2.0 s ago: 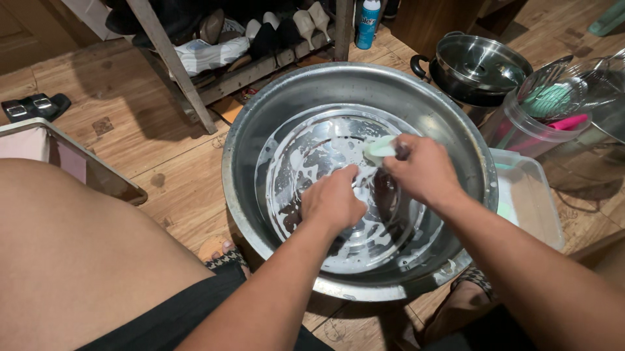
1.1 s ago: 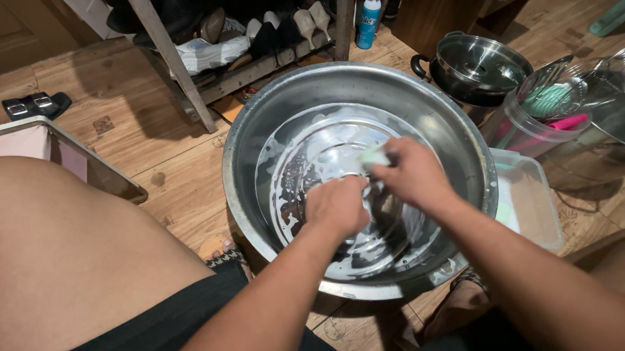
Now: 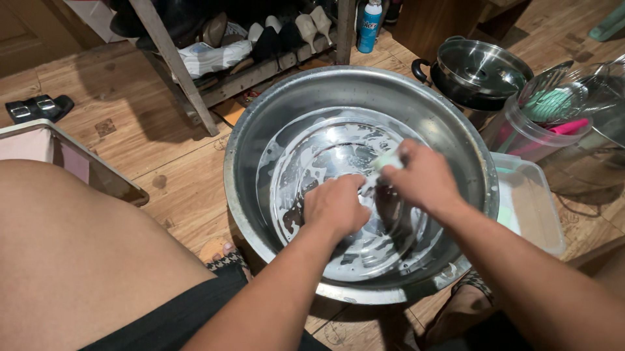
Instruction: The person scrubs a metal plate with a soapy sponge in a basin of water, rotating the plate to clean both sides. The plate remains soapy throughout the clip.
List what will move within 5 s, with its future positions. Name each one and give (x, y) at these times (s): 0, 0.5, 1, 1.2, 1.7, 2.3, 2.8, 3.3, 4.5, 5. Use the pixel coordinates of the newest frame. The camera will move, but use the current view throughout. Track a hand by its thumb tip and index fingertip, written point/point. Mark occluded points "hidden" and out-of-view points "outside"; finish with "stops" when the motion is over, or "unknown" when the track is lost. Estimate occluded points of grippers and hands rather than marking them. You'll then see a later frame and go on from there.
round steel lid-like plate: (348, 200) (343, 193) (333, 189) (339, 194) (336, 191) (340, 189) (342, 186) (345, 192) (337, 186) (342, 192)
pale green soapy sponge: (388, 162) (393, 155) (377, 170) (378, 157) (385, 149) (366, 166) (366, 163) (369, 157) (369, 170) (363, 170)
left hand: (363, 210)/(363, 181) (367, 200)/(350, 176) (356, 185)/(336, 176) (360, 193)/(342, 185) (364, 192)/(343, 181) (358, 191)/(342, 175) (363, 190)/(349, 173) (367, 196)/(350, 181) (360, 179)/(345, 168) (365, 187)/(350, 175)
right hand: (386, 169)/(398, 160) (392, 162)/(401, 152) (377, 178)/(382, 170) (376, 165)/(384, 153) (382, 160)/(392, 150) (366, 175)/(370, 161) (367, 173)/(367, 165) (369, 169)/(372, 159) (374, 178)/(378, 173) (367, 184)/(371, 178)

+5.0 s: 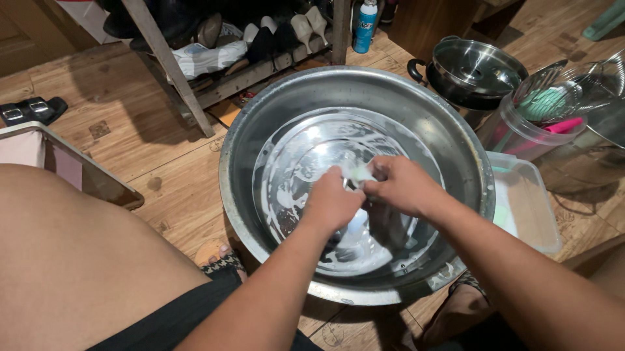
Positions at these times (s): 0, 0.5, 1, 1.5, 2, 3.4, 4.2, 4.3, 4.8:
pale green soapy sponge: (360, 174) (360, 165) (363, 160) (373, 158) (382, 162) (379, 164) (384, 164) (379, 165) (383, 161)
right hand: (364, 187)/(368, 181) (363, 179)/(364, 173) (366, 171)/(367, 160) (371, 167)/(379, 155) (383, 171)/(391, 162) (385, 167)/(384, 155) (389, 169)/(398, 149) (384, 168)/(386, 155) (383, 168)/(390, 153)

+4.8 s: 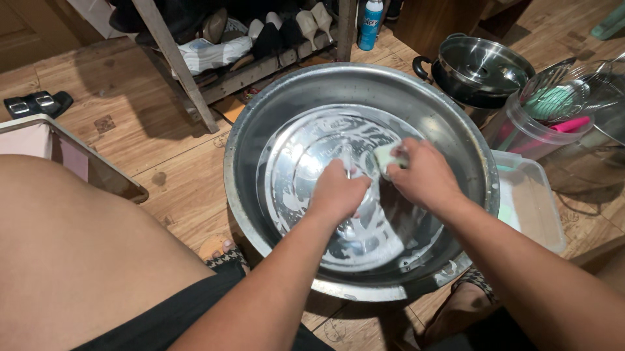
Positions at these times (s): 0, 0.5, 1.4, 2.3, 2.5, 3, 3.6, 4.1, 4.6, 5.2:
round steel lid-like plate: (342, 189) (344, 191) (362, 215) (342, 199) (350, 201) (343, 193) (344, 192) (338, 184) (331, 179) (340, 193)
pale green soapy sponge: (389, 157) (392, 158) (368, 174) (381, 173) (365, 173) (370, 162) (369, 168) (380, 160) (389, 165) (369, 159)
left hand: (368, 178)/(353, 174) (366, 181)/(355, 174) (379, 205)/(369, 200) (358, 180)/(348, 181) (375, 182)/(356, 179) (363, 178)/(349, 173) (368, 176)/(350, 170) (360, 170)/(344, 164) (355, 175)/(348, 169) (352, 205)/(354, 183)
right hand: (388, 165)/(395, 150) (393, 169)/(403, 153) (374, 180)/(371, 173) (384, 182)/(390, 176) (374, 182)/(373, 170) (375, 175)/(376, 158) (374, 181)/(376, 164) (383, 173)/(387, 159) (392, 171)/(398, 163) (376, 168)/(375, 153)

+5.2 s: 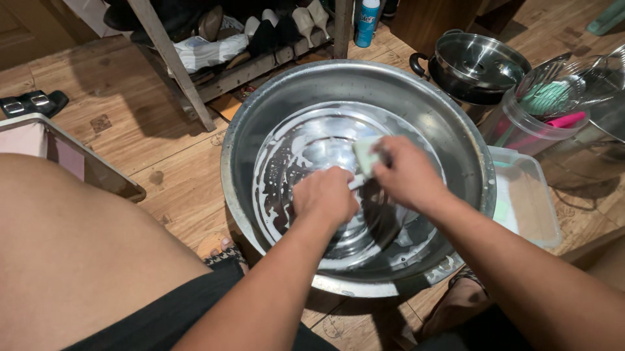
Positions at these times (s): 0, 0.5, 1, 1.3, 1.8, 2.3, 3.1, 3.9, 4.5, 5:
round steel lid-like plate: (338, 189) (344, 204) (349, 205) (349, 200) (346, 202) (352, 208) (355, 215) (337, 189) (311, 152) (312, 145)
pale green soapy sponge: (367, 155) (358, 149) (355, 145) (366, 158) (357, 162) (344, 166) (350, 150) (374, 148) (338, 203) (351, 178)
left hand: (349, 201)/(352, 179) (361, 221)/(362, 202) (361, 221)/(358, 204) (362, 221)/(359, 205) (355, 219)/(354, 208) (360, 225)/(358, 216) (367, 227)/(363, 215) (348, 174)/(336, 174) (301, 144)/(320, 150) (303, 141)/(320, 148)
right hand: (374, 164)/(372, 149) (366, 164)/(363, 147) (360, 152)/(361, 140) (376, 155)/(381, 162) (367, 156)/(374, 170) (355, 155)/(359, 175) (352, 159)/(353, 146) (382, 155)/(387, 152) (345, 211)/(342, 198) (360, 191)/(361, 181)

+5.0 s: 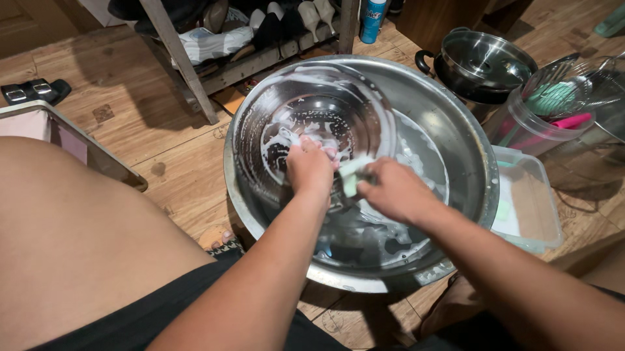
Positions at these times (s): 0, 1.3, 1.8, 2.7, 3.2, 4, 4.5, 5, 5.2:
round steel lid-like plate: (314, 139) (341, 168) (332, 165) (342, 187) (331, 171) (342, 182) (346, 184) (343, 184) (336, 175)
pale green soapy sponge: (353, 174) (380, 144) (382, 154) (379, 145) (391, 146) (365, 151) (364, 148) (384, 136) (365, 153)
left hand: (306, 135)/(322, 143) (366, 171)/(351, 166) (349, 148)/(347, 161) (361, 168)/(351, 174) (349, 155)/(344, 164) (361, 172)/(350, 172) (363, 170)/(354, 174) (360, 167)/(351, 168) (354, 166)/(345, 163)
right hand: (362, 187)/(363, 176) (378, 158)/(392, 144) (385, 165)/(394, 150) (383, 158)/(387, 142) (396, 154)/(403, 141) (373, 166)/(375, 149) (372, 161)/(373, 143) (390, 146)/(394, 130) (372, 169)/(377, 158)

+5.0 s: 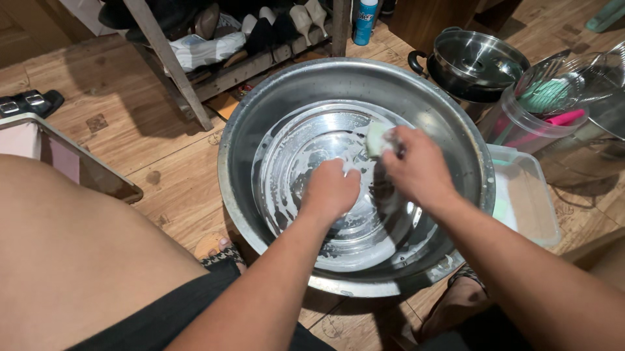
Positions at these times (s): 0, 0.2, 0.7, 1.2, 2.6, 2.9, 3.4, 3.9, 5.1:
round steel lid-like plate: (339, 188) (332, 179) (341, 185) (351, 182) (355, 161) (348, 165) (368, 178) (373, 177) (389, 177)
pale green soapy sponge: (379, 139) (360, 156) (360, 158) (363, 144) hidden (354, 159) (350, 162) (355, 172) (358, 136)
left hand: (355, 171)/(347, 172) (349, 170)/(341, 167) (353, 169)/(349, 169) (366, 181)/(370, 176) (333, 133)/(339, 149) (304, 126)/(360, 149) (335, 143)/(359, 145) (318, 144)/(350, 145) (366, 176)/(366, 147)
right hand: (385, 149)/(388, 133) (367, 173)/(372, 161) (367, 174)/(369, 158) (372, 160)/(372, 147) (385, 155)/(369, 163) (363, 161)/(352, 156) (360, 165)/(352, 160) (366, 178)/(358, 174) (368, 149)/(363, 135)

